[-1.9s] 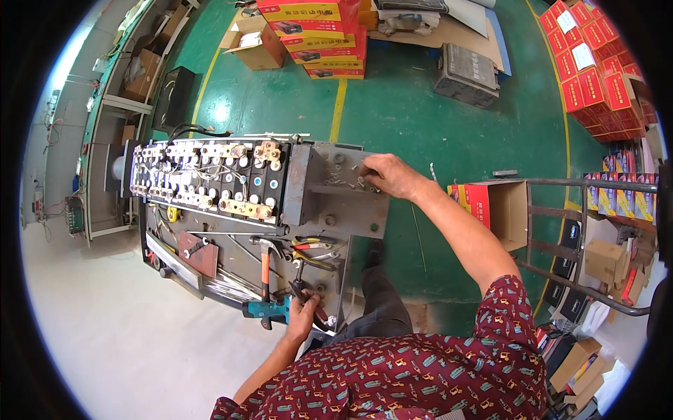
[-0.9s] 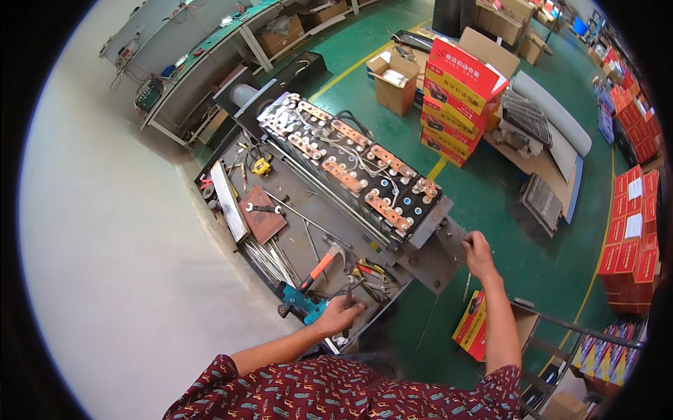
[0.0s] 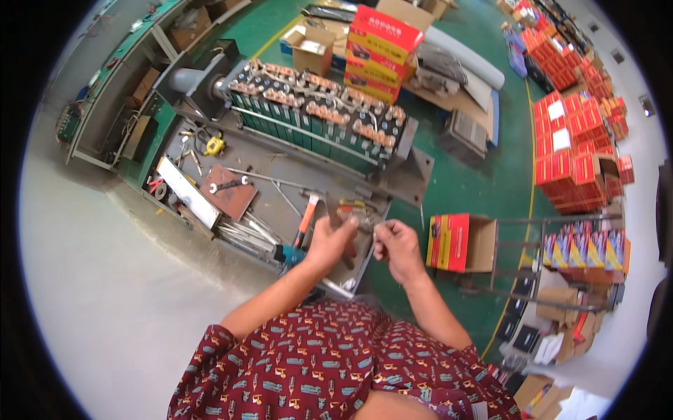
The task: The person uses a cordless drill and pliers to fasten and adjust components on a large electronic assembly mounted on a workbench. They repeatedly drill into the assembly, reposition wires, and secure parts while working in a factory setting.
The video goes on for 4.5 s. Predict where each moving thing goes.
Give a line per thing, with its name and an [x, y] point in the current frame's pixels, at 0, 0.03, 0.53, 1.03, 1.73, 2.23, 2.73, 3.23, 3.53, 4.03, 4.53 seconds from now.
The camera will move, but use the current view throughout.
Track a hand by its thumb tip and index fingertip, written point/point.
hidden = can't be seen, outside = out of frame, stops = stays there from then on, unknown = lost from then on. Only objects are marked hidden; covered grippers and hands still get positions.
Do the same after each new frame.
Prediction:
red and black long-nose pliers: [339, 226] [336, 229] [336, 226] [335, 216] [283, 204] [268, 207] [272, 215] [273, 215] [260, 216] stops
small silver screw: [375, 226] [374, 228] [363, 226] [356, 213] [335, 114] [335, 115] [343, 113] [343, 118] [340, 113] stops
left hand: [360, 220]/[355, 221] [357, 221]/[351, 221] [358, 220]/[355, 226] [354, 210]/[351, 214] [297, 203]/[304, 204] [278, 205]/[284, 210] [281, 213]/[287, 214] [281, 215]/[284, 218] [270, 214]/[277, 217] stops
right hand: [379, 225]/[378, 229] [379, 227]/[379, 231] [370, 231]/[365, 227] [361, 219]/[357, 210] [340, 115]/[342, 115] [338, 119]/[339, 119] [347, 117]/[349, 116] [344, 116]/[347, 120] [342, 115]/[343, 118] stops

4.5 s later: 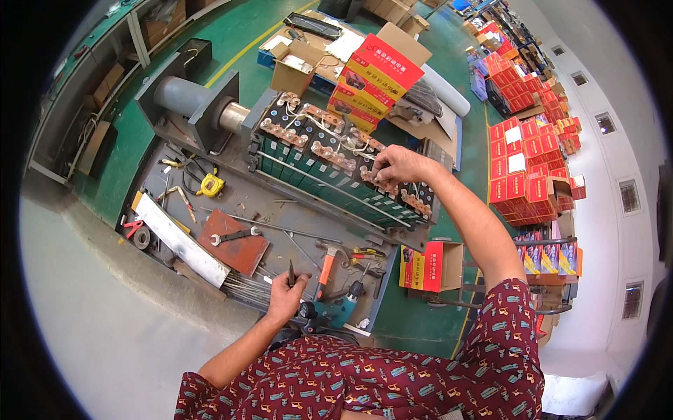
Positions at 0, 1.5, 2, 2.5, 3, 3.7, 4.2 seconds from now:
red and black long-nose pliers: [291, 278] [361, 303] [398, 301] [395, 303] [356, 312] [332, 302] [338, 308]
left hand: [305, 276]/[310, 277] [346, 300]/[341, 296] [345, 317]/[339, 307] [273, 285]/[271, 280] [191, 151]/[191, 134] [176, 134]/[179, 131] [170, 131]/[172, 122]
right hand: [379, 178]/[376, 178] [361, 318]/[362, 310] [397, 310]/[390, 305] [390, 309]/[384, 307] [354, 312]/[353, 317] [320, 306]/[319, 310] [326, 313]/[325, 315]

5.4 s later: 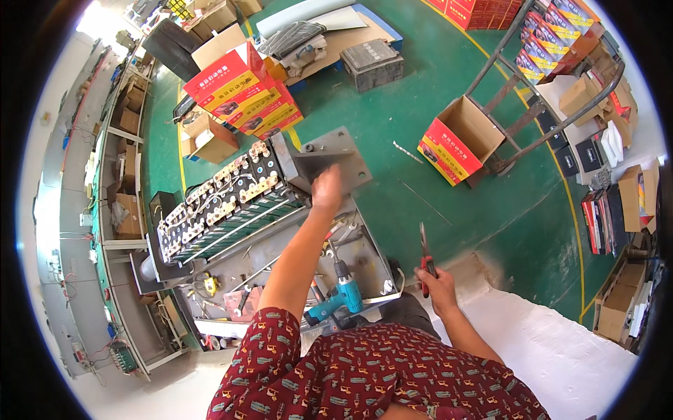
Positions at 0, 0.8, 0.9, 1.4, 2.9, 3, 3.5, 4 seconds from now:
red and black long-nose pliers: [426, 261] [351, 283] [342, 285] [315, 301] [290, 272] [260, 264] [227, 248] [219, 246]
teal cordless drill: [345, 295] [345, 295] [345, 295] [345, 295] [164, 280] [141, 264] [141, 221] [146, 196]
small metal nut: hidden [326, 250] [316, 253] [287, 273] hidden hidden hidden hidden
left hand: [336, 173]/[335, 170] [322, 250]/[328, 247] [314, 254]/[320, 252] [284, 271]/[292, 273] [186, 288]/[184, 275] [164, 268]/[162, 259] [156, 232]/[155, 224] [156, 210]/[152, 207]
right hand: [419, 271]/[416, 271] [357, 295]/[348, 290] [349, 298]/[342, 294] [320, 309]/[316, 306] [296, 280]/[288, 282] [268, 271]/[262, 273] [226, 255]/[223, 260] [215, 248]/[212, 258]

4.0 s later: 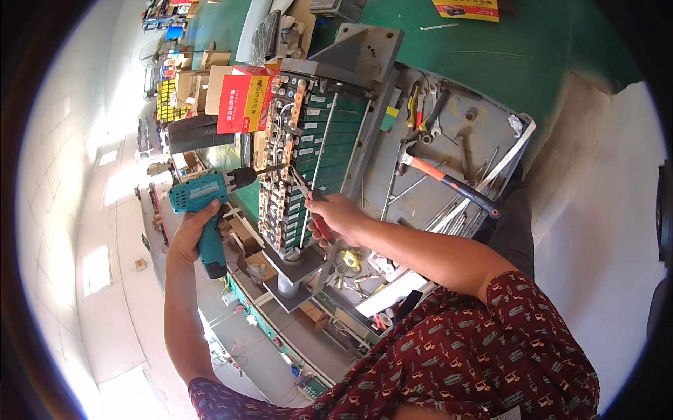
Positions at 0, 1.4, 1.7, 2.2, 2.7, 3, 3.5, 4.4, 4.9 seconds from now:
red and black long-nose pliers: [310, 197] [306, 194] [304, 197] [299, 195] [299, 194] [298, 191] [301, 193] [305, 193] [310, 194]
left hand: [219, 200]/[221, 205] [215, 196]/[215, 198] [214, 194]/[214, 195] [211, 190]/[213, 194] [210, 192]/[210, 195] [210, 192]/[209, 195] [212, 191]/[212, 193] [216, 195]/[215, 197] [227, 193]/[224, 195]
right hand: [307, 202]/[311, 215] [301, 203]/[302, 216] [299, 204]/[299, 217] [292, 201]/[293, 212] [292, 201]/[294, 212] [290, 200]/[292, 212] [294, 200]/[298, 214] [298, 203]/[304, 215] [306, 199]/[310, 209]

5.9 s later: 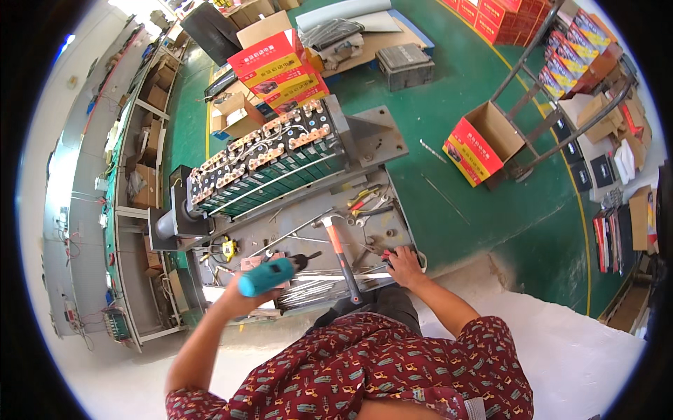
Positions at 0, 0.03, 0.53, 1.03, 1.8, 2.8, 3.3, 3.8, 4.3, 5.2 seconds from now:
red and black long-nose pliers: [384, 254] [386, 254] [398, 258] stops
teal cordless drill: [268, 276] [279, 275] [362, 256] [358, 268] [355, 256] stops
left hand: [278, 296]/[277, 273] [287, 294]/[285, 272] [344, 266]/[347, 246] [345, 274]/[348, 253] [383, 236]/[379, 229] [394, 184]/[390, 186] [400, 196]/[396, 199] [399, 202]/[395, 205] stops
right hand: [388, 268]/[391, 258] [389, 268]/[392, 258] [422, 248]/[424, 243] [420, 162]/[419, 159] [372, 118]/[371, 118] [379, 130]/[375, 127] [376, 135]/[372, 134] [362, 132]/[360, 136] [368, 129]/[366, 129] [370, 133]/[366, 132]

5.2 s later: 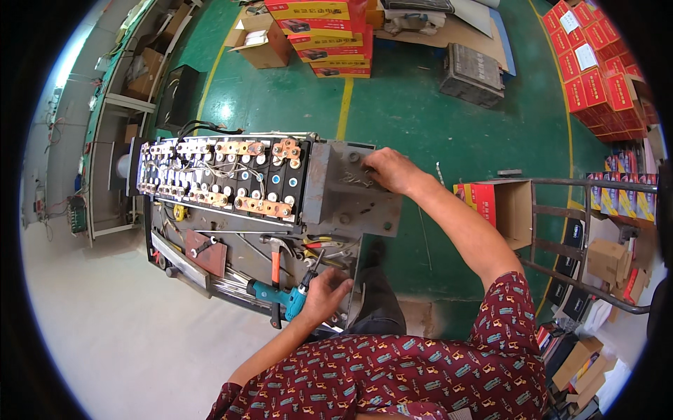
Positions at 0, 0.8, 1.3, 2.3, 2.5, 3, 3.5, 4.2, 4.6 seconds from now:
red and black long-nose pliers: [334, 318] [334, 318] [334, 318] [334, 318] [334, 318] [334, 318] [334, 318] [323, 306] [332, 315]
small silver screw: hidden [382, 169] [313, 269] [264, 296] [264, 286] [217, 188] [226, 179] hidden hidden
left hand: [351, 283]/[346, 280] [334, 265]/[332, 261] [305, 273]/[310, 267] [260, 300]/[263, 294] [262, 292]/[261, 283] [216, 194]/[218, 189] [223, 184]/[220, 179] [282, 294]/[295, 269] [284, 293]/[295, 266]
right hand: [372, 174]/[369, 169] [382, 170]/[383, 167] [320, 270]/[317, 265] [270, 301]/[269, 292] [269, 293]/[270, 280] [268, 292]/[270, 272] [326, 279]/[327, 273] [324, 314]/[331, 304] [337, 328]/[341, 321]

